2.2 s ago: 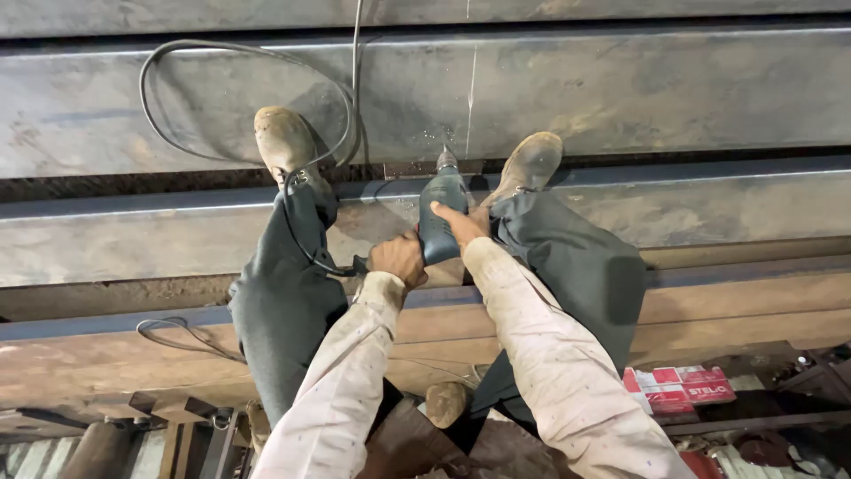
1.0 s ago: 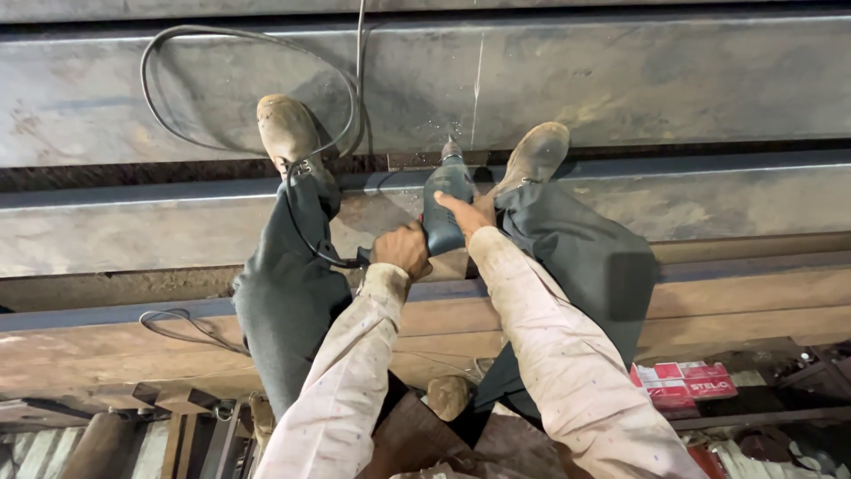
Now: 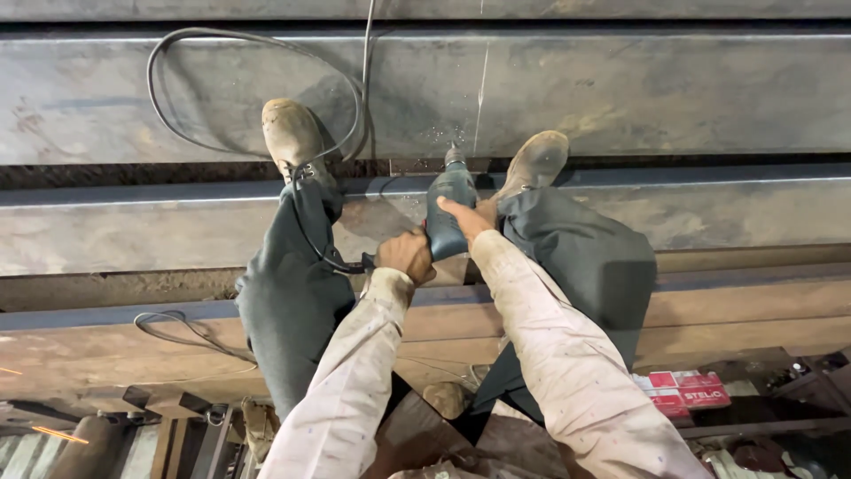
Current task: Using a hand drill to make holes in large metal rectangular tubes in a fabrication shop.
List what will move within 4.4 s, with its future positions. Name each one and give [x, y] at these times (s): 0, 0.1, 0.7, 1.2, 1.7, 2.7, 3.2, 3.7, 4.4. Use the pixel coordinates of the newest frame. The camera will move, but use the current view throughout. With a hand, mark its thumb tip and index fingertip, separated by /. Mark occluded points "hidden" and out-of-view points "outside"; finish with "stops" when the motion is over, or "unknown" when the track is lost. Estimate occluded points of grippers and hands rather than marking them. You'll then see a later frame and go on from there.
blue corded electric drill: [448, 210] [448, 208] [455, 223] [460, 215] [464, 203] [449, 183] stops
left hand: [425, 268]/[416, 243] [424, 263]/[416, 241] [429, 275]/[421, 251] [425, 270]/[417, 236] [425, 252]/[424, 226] [421, 235]/[415, 211] stops
right hand: [439, 198]/[429, 208] [439, 196]/[431, 204] [455, 223]/[459, 223] [461, 208]/[458, 207] [465, 196]/[459, 197] [448, 172]/[449, 177] stops

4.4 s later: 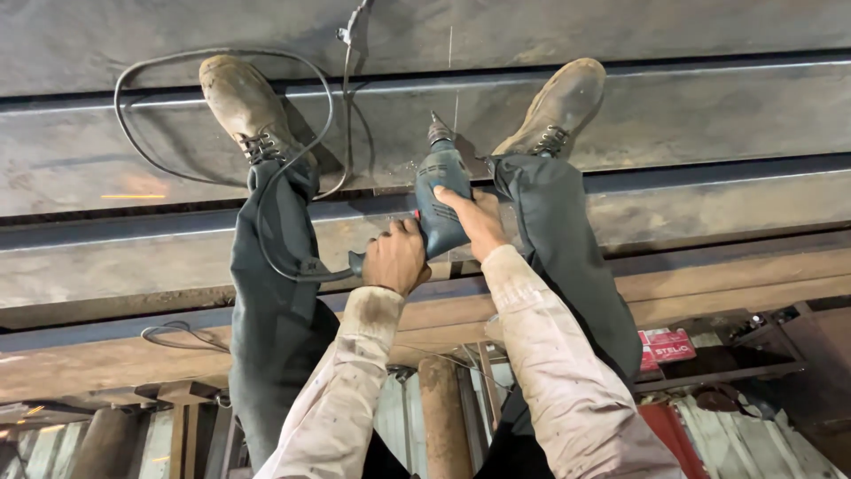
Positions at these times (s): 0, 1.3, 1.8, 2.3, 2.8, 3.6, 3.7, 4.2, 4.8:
right hand: [440, 191]/[441, 195] [440, 191]/[441, 195] [434, 187]/[430, 189] [433, 188]/[427, 195] [433, 192]/[427, 196] [429, 192]/[424, 198] [430, 191]/[432, 192] stops

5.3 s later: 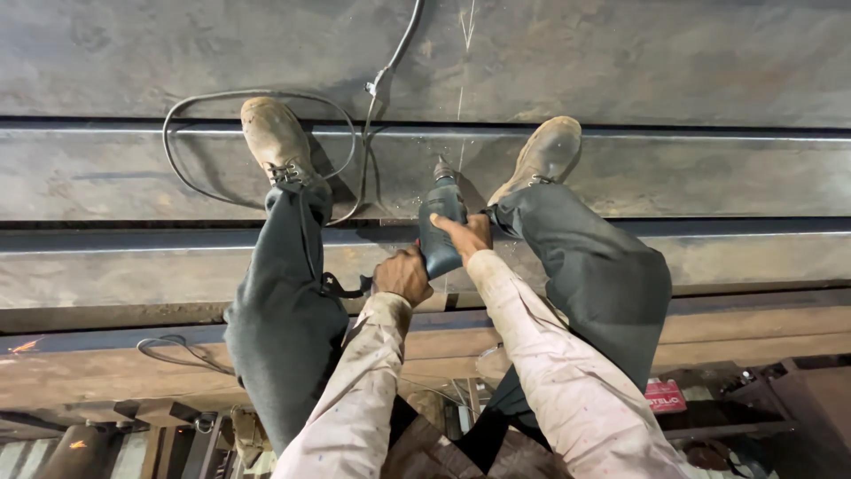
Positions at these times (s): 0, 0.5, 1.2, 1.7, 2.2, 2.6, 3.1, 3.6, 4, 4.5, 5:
blue corded electric drill: [441, 225] [454, 250] [471, 255] [449, 246] [447, 240] stops
left hand: [421, 283]/[411, 260] [429, 301]/[414, 274] [434, 316]/[426, 275] [425, 310]/[416, 275] [420, 302]/[412, 272] [424, 303]/[413, 273] stops
right hand: [433, 219]/[442, 221] [452, 242]/[443, 241] [469, 250]/[470, 247] [446, 241]/[447, 237] [446, 237]/[446, 234] [443, 233]/[443, 232] [442, 236]/[441, 243] [441, 238]/[444, 238] stops

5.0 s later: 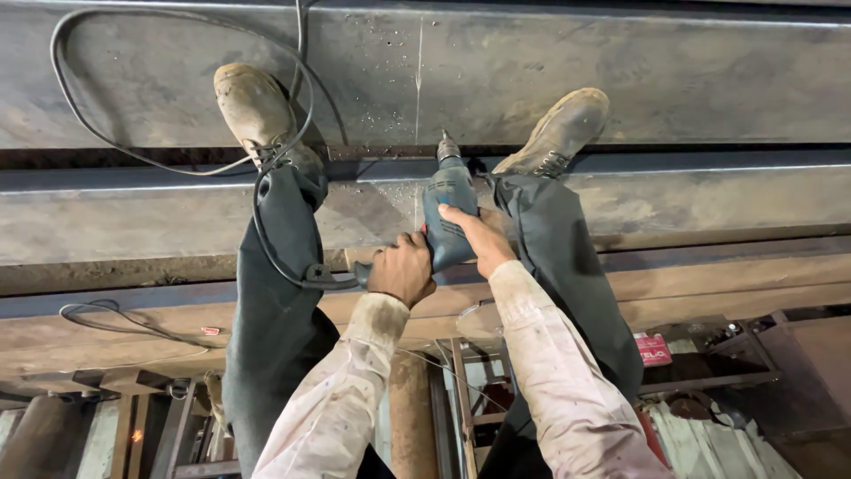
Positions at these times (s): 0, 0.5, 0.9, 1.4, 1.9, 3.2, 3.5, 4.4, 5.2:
right hand: [444, 209]/[443, 208] [438, 212]/[438, 212] [435, 215]/[428, 220] [439, 210]/[431, 215] [438, 209]/[428, 218] [437, 210]/[430, 215] [439, 211]/[441, 212] [435, 210]/[440, 210] [433, 202]/[427, 208]

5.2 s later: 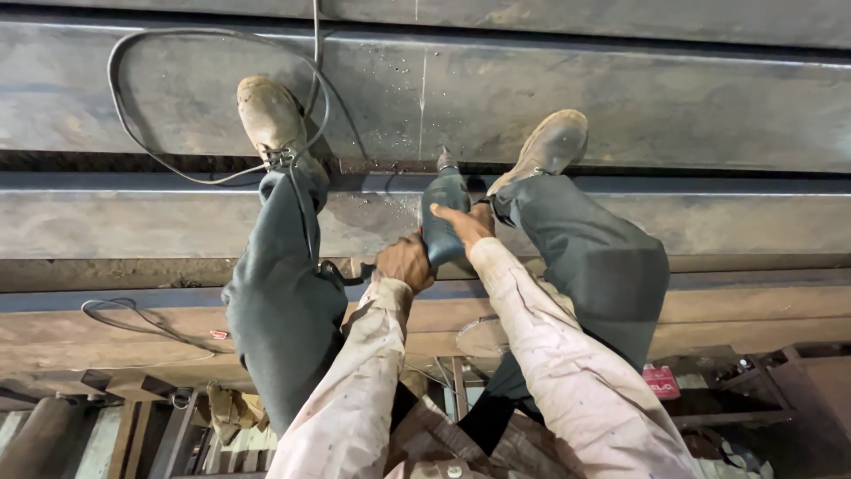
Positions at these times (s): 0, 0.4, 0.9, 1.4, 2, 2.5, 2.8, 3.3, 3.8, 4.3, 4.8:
blue corded electric drill: [444, 213] [443, 213] [444, 212] [455, 269] [459, 221] [461, 206] [461, 203] [454, 183] stops
left hand: [427, 267]/[412, 247] [425, 266]/[413, 248] [426, 265]/[414, 245] [428, 290]/[420, 268] [420, 270]/[411, 243] [420, 261]/[415, 233] [424, 251]/[423, 228] [424, 243]/[415, 209] [426, 237]/[417, 210] stops
right hand: [432, 207]/[427, 213] [432, 207]/[433, 211] [433, 207]/[443, 210] [441, 212]/[460, 216] [456, 216]/[452, 215] [463, 203]/[460, 205] [463, 196]/[462, 194] [451, 175]/[455, 182] [451, 170]/[452, 174] stops

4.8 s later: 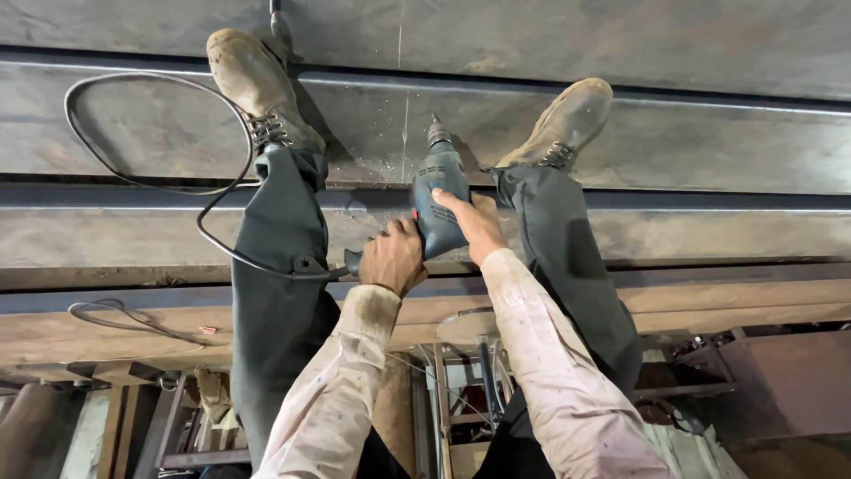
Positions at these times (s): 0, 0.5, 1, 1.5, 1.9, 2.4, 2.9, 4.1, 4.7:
right hand: [439, 193]/[437, 196] [439, 192]/[437, 195] [433, 191]/[434, 187] [432, 191]/[426, 198] [435, 201]/[444, 192] [436, 200]/[443, 192] [433, 202]/[441, 191] [434, 199]/[442, 195] [434, 198]/[446, 181]

